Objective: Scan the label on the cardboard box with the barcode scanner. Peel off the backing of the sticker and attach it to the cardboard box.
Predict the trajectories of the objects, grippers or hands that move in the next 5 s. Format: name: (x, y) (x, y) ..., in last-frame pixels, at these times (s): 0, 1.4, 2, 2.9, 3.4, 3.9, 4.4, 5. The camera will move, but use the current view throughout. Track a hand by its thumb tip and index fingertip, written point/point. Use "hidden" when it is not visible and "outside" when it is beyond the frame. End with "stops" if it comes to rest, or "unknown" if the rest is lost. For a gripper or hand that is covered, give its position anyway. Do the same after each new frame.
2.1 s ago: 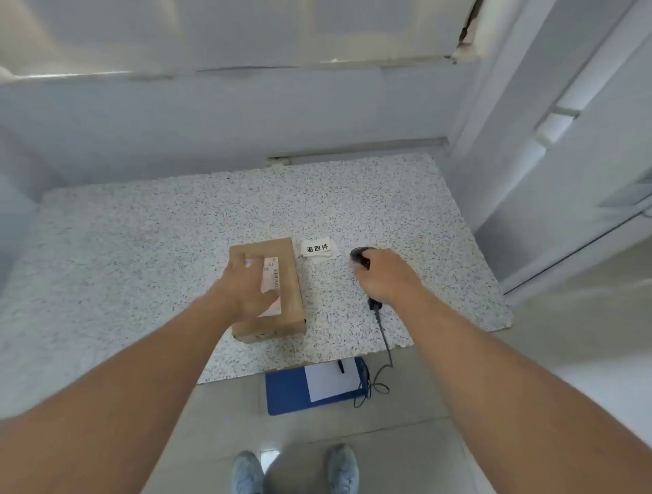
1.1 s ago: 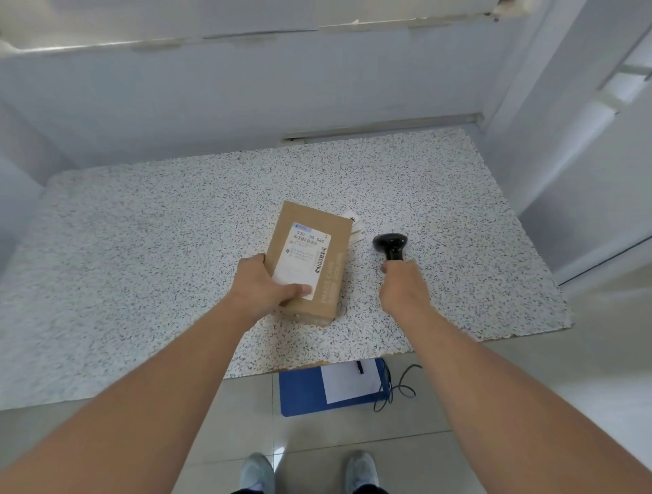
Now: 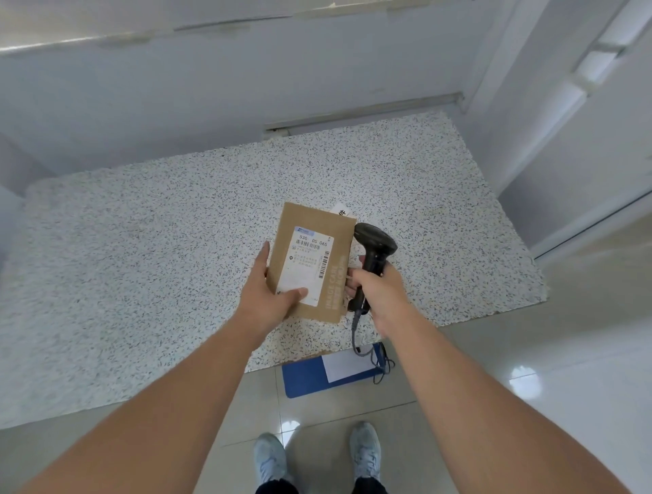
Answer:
brown cardboard box: (311, 262) (291, 247) (279, 258) (279, 265) stops
black barcode scanner: (371, 266) (359, 250) (379, 262) (383, 266) stops
white sticker with black characters: (340, 211) (340, 211) (340, 211) (340, 211) (327, 217) (327, 217) (326, 218) (325, 158)
left hand: (305, 292)/(267, 244) (286, 278)/(252, 246) (272, 288)/(257, 267) (303, 238)/(298, 208) (309, 221)/(308, 206) (309, 213)/(308, 203) (304, 212)/(302, 197) (314, 177)/(318, 178)
right hand: (351, 281)/(355, 265) (347, 260)/(358, 253) (373, 271)/(382, 270) (363, 225)/(368, 217) (347, 230)/(338, 229) (333, 226)/(329, 228) (337, 212)/(333, 225) (318, 178)/(318, 173)

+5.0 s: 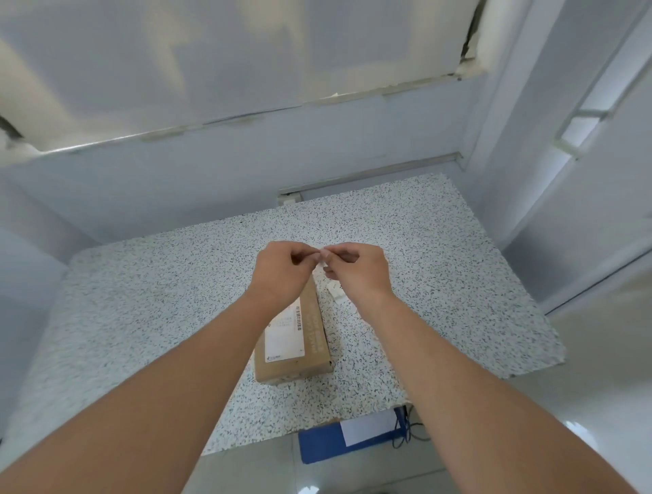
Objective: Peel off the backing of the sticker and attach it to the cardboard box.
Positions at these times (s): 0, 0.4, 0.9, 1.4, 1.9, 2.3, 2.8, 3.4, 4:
white sticker with black characters: (322, 257) (321, 231) (318, 161) (307, 136) (294, 108) (293, 110) (288, 99) (294, 120) (285, 125)
left hand: (318, 255)/(323, 255) (315, 224)/(319, 225) (318, 174)/(319, 178) (301, 146)/(304, 152) (294, 127)/(295, 131) (287, 122)/(290, 132) (284, 121)/(288, 120) (286, 136)/(289, 143) (282, 145)/(281, 153)
right hand: (322, 255)/(322, 251) (325, 238)/(316, 224) (322, 183)/(320, 158) (310, 154)/(308, 128) (309, 126)/(304, 102) (308, 117)/(298, 93) (301, 118)/(294, 87) (301, 135)/(289, 94) (302, 146)/(294, 111)

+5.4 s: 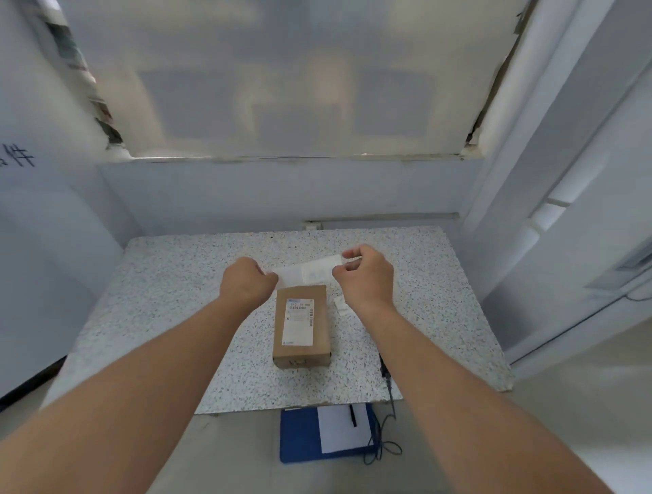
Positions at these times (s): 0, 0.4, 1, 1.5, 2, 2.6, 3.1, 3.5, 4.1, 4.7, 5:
white sticker with black characters: (322, 269) (322, 296) (304, 309) (304, 302) (308, 303) (310, 302) (307, 297) (303, 291) stops
white sticker backing paper: (288, 276) hidden hidden hidden hidden hidden hidden (260, 333) stops
left hand: (269, 275)/(261, 284) (253, 311)/(246, 317) (292, 307)/(289, 315) (304, 301)/(297, 310) (300, 303)/(298, 308) (295, 296)/(295, 301) (294, 293)/(292, 298) (290, 286)/(289, 290) stops
right hand: (339, 269)/(343, 257) (325, 298)/(326, 292) (311, 313)/(318, 298) (309, 308)/(311, 292) (311, 303)/(310, 293) (322, 297)/(323, 302) (320, 292)/(321, 294) (316, 286)/(317, 289) stops

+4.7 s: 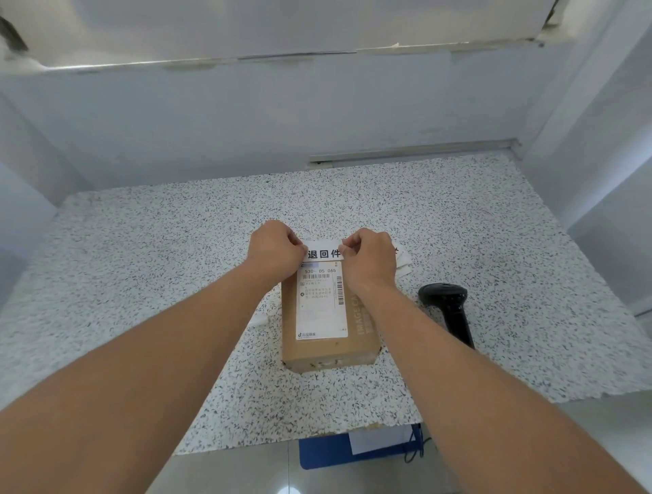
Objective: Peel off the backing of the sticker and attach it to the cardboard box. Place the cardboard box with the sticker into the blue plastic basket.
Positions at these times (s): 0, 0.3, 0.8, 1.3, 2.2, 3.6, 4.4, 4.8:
brown cardboard box: (327, 307) (327, 307) (327, 307) (327, 307) (327, 307) (321, 287) outside hidden
white sticker with black characters: (324, 252) (324, 252) (324, 252) (325, 252) (323, 252) (322, 235) hidden hidden
left hand: (303, 245)/(302, 251) (304, 245)/(302, 249) (305, 245)/(301, 254) (307, 246)/(313, 240) (310, 279)/(303, 249) (304, 309)/(288, 267) outside unknown
right hand: (345, 243)/(346, 246) (343, 245)/(347, 245) (346, 245)/(342, 241) (342, 248)/(338, 234) (344, 274)/(339, 250) (333, 307)/(359, 264) outside unknown

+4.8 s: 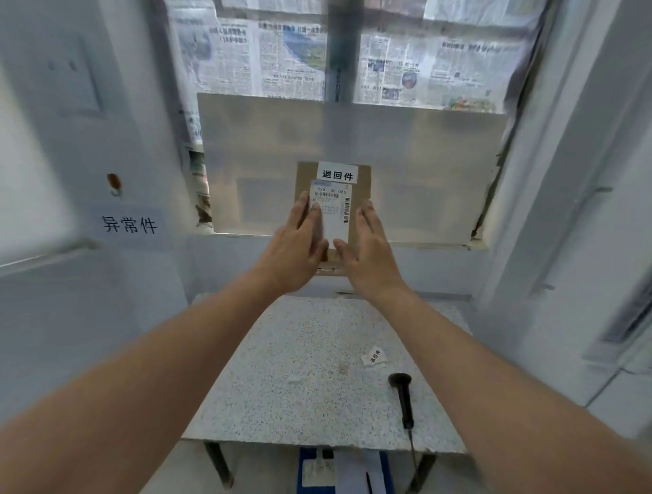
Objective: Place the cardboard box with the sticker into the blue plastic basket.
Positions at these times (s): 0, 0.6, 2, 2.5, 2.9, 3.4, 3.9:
brown cardboard box: (332, 217) (157, 171) outside outside outside outside outside
white sticker with black characters: (337, 174) (131, 92) outside outside outside outside outside
left hand: (325, 241)/(313, 202) (151, 242)/(106, 162) outside outside outside outside outside
right hand: (338, 239)/(362, 206) (174, 220)/(195, 155) outside outside outside outside outside

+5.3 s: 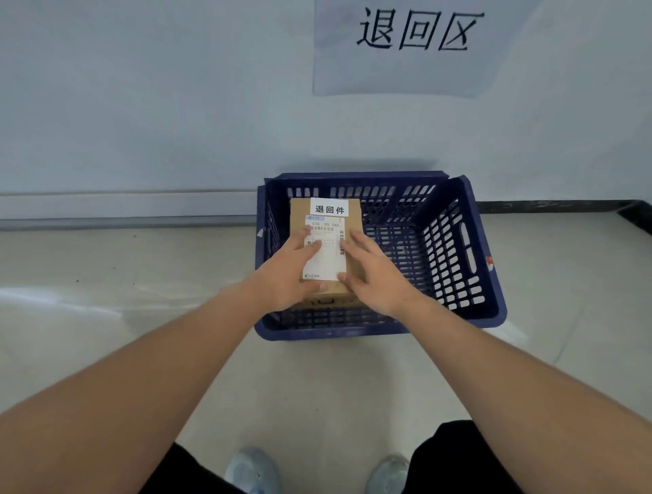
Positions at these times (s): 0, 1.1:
white sticker with black characters: (329, 208) (323, 232)
right hand: (341, 276)/(344, 239) (342, 287)/(334, 249)

